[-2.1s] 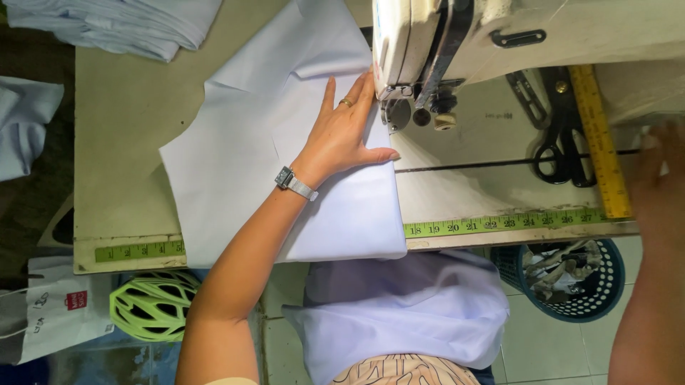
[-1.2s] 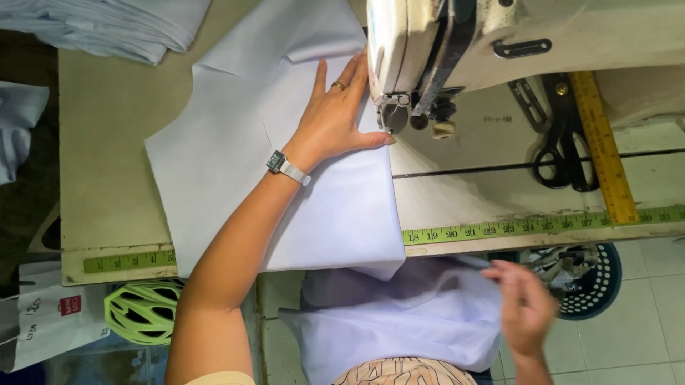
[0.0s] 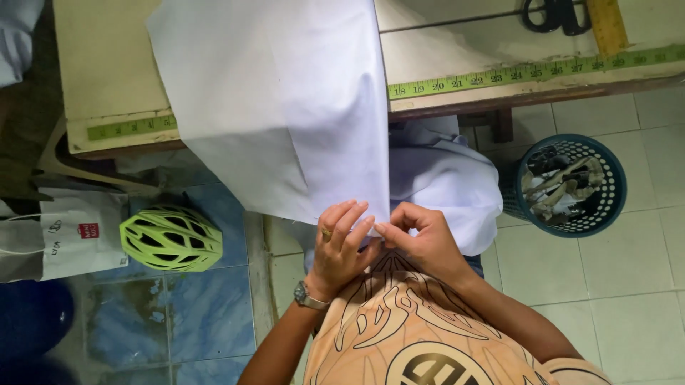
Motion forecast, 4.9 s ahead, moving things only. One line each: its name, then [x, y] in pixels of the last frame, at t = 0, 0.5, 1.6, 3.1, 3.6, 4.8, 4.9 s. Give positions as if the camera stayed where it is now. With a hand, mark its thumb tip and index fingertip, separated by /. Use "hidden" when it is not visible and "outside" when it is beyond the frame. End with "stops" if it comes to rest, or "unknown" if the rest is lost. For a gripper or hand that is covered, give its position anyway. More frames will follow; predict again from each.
pale lavender fabric garment panel: [294, 80] [262, 60] [294, 53] [293, 16] [283, 12] outside outside
left hand: [380, 232]/[376, 216] [314, 222]/[319, 218] [326, 203]/[333, 194] [367, 83]/[396, 62] [362, 70]/[392, 50] [354, 2]/outside outside
right hand: [378, 226]/[386, 234] [386, 207]/[384, 217] [416, 221]/[400, 217] [430, 206]/[410, 198] [422, 195]/[405, 187] [406, 129]/[394, 124] [405, 126]/[393, 119]

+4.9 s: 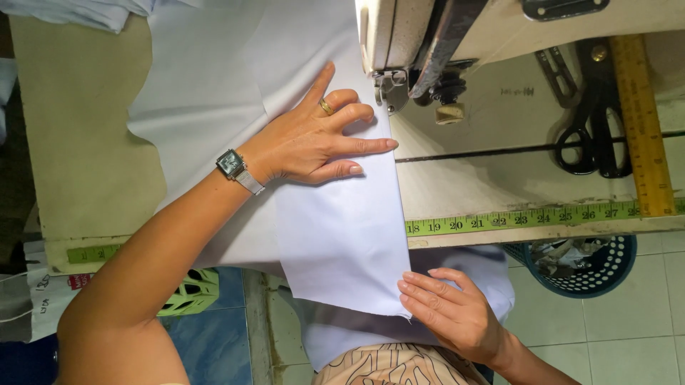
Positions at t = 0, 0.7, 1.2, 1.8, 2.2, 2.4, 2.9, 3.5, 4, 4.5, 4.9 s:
pale lavender fabric garment panel: [280, 107] [277, 72] [279, 96] [268, 95] [265, 86] [262, 73] [254, 105] [277, 109] [273, 109] [272, 94] [269, 83]
left hand: [360, 167]/[392, 145] [357, 136]/[387, 112] [378, 205]/[406, 176] [365, 184]/[397, 159] [358, 162]/[390, 140] [355, 147]/[387, 128] [323, 171]/[338, 148] [357, 250]/[382, 236] [352, 250]/[377, 236] [347, 224]/[370, 214] [346, 203]/[370, 193]
right hand: [415, 308]/[402, 299] [410, 274]/[398, 266] [412, 285]/[401, 274] [398, 264]/[387, 256] [390, 243]/[380, 235] [387, 230]/[377, 223] [387, 233]/[377, 225] [408, 256]/[385, 242] [402, 252]/[381, 238] [395, 231]/[377, 214] [395, 205]/[374, 193]

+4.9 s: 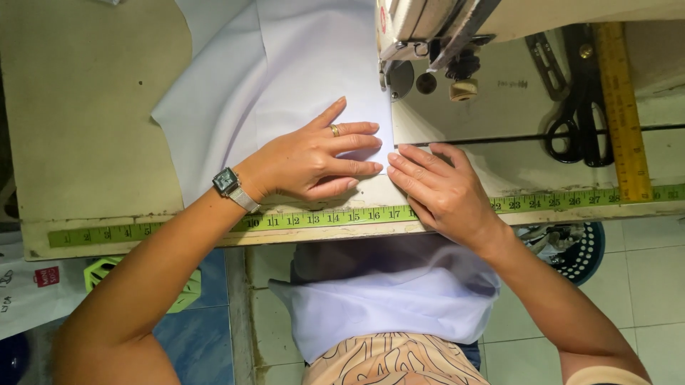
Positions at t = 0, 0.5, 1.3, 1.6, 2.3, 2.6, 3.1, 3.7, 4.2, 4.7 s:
pale lavender fabric garment panel: [284, 59] [279, 47] [275, 21] [276, 10] [263, 2] outside [179, 2] [194, 102] [199, 119] [216, 126]
small dark thread snips: [547, 65] [547, 65] [547, 65] [547, 65] [547, 65] [495, 86] [395, 126] [385, 162] [290, 204] [412, 174]
left hand: [356, 183]/[378, 175] [353, 155]/[376, 147] [352, 108]/[370, 103] [352, 91]/[371, 87] [370, 21]/[381, 17] [361, 5]/[360, 9] [227, 69]/[219, 73] [234, 226]/[221, 234] [240, 243]/[232, 253] [266, 207]/[269, 198]
right hand: [404, 186]/[384, 174] [406, 157]/[383, 146] [405, 123]/[385, 105] [416, 134]/[396, 112] [551, 100]/[545, 75] [553, 54]/[556, 57] [396, 141]/[393, 107] [379, 181]/[375, 159] [303, 213]/[296, 207] [397, 176]/[406, 156]

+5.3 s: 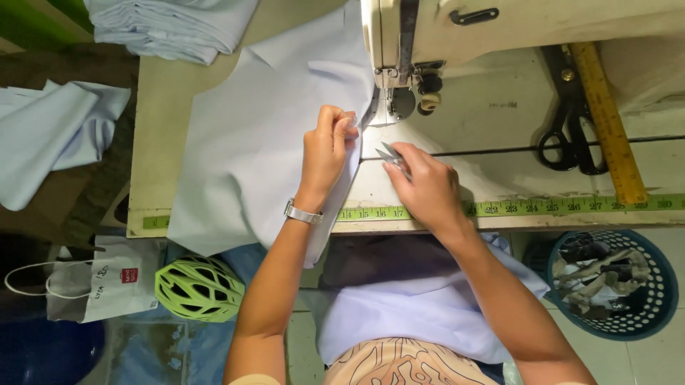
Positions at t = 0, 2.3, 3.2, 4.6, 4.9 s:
pale lavender fabric garment panel: [273, 134] [244, 116] [315, 179] [287, 179] [288, 177]
small dark thread snips: [397, 161] [493, 146] stops
left hand: [348, 117]/[347, 125] outside [275, 182]/[276, 158] [208, 168]/[213, 156] [209, 166]/[212, 157]
right hand: [386, 167]/[392, 150] [477, 144]/[451, 130] [457, 179]/[459, 167] [457, 174]/[451, 168] [463, 171]/[460, 162]

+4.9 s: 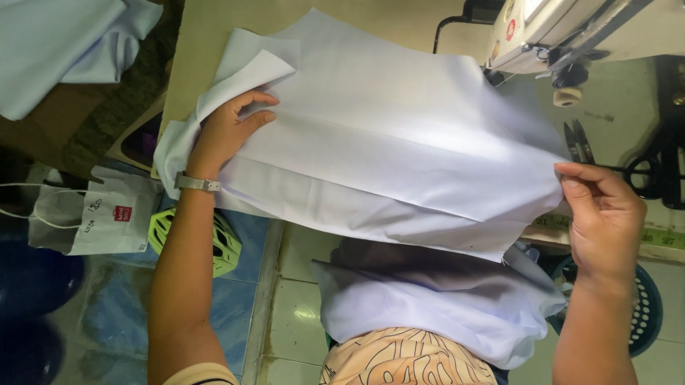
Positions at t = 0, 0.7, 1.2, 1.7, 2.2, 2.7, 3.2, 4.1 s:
pale lavender fabric garment panel: [364, 144] [387, 142] [390, 146] [381, 189] [325, 308] [228, 245] [371, 139] [358, 111]
left hand: [273, 114]/[277, 104] [278, 107]/[278, 107] [277, 106]/[278, 106] [210, 147]/[209, 145] [247, 321]/[249, 317] [176, 104]/[187, 92] [441, 88]/[450, 90] [454, 125]/[452, 59]
right hand: [565, 177]/[565, 168] [556, 175]/[565, 156] [559, 185]/[575, 161] [601, 202]/[611, 194] [365, 294]/[365, 304] [378, 357]/[382, 363] [426, 362]/[438, 372] [461, 164]/[460, 130]

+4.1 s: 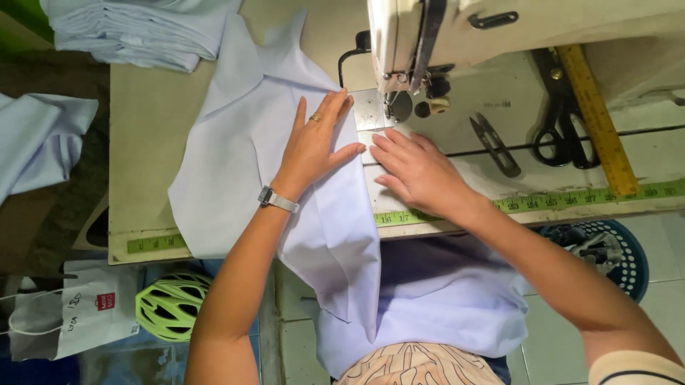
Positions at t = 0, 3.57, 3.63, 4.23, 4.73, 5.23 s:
pale lavender fabric garment panel: [276, 155] [307, 135] [305, 135] [299, 127] [301, 156] [311, 194]
left hand: [366, 145]/[345, 90] [401, 131]/[371, 66] [401, 129]/[371, 64] [399, 117]/[377, 59] [375, 193]/[375, 171] [314, 283]/[320, 270]

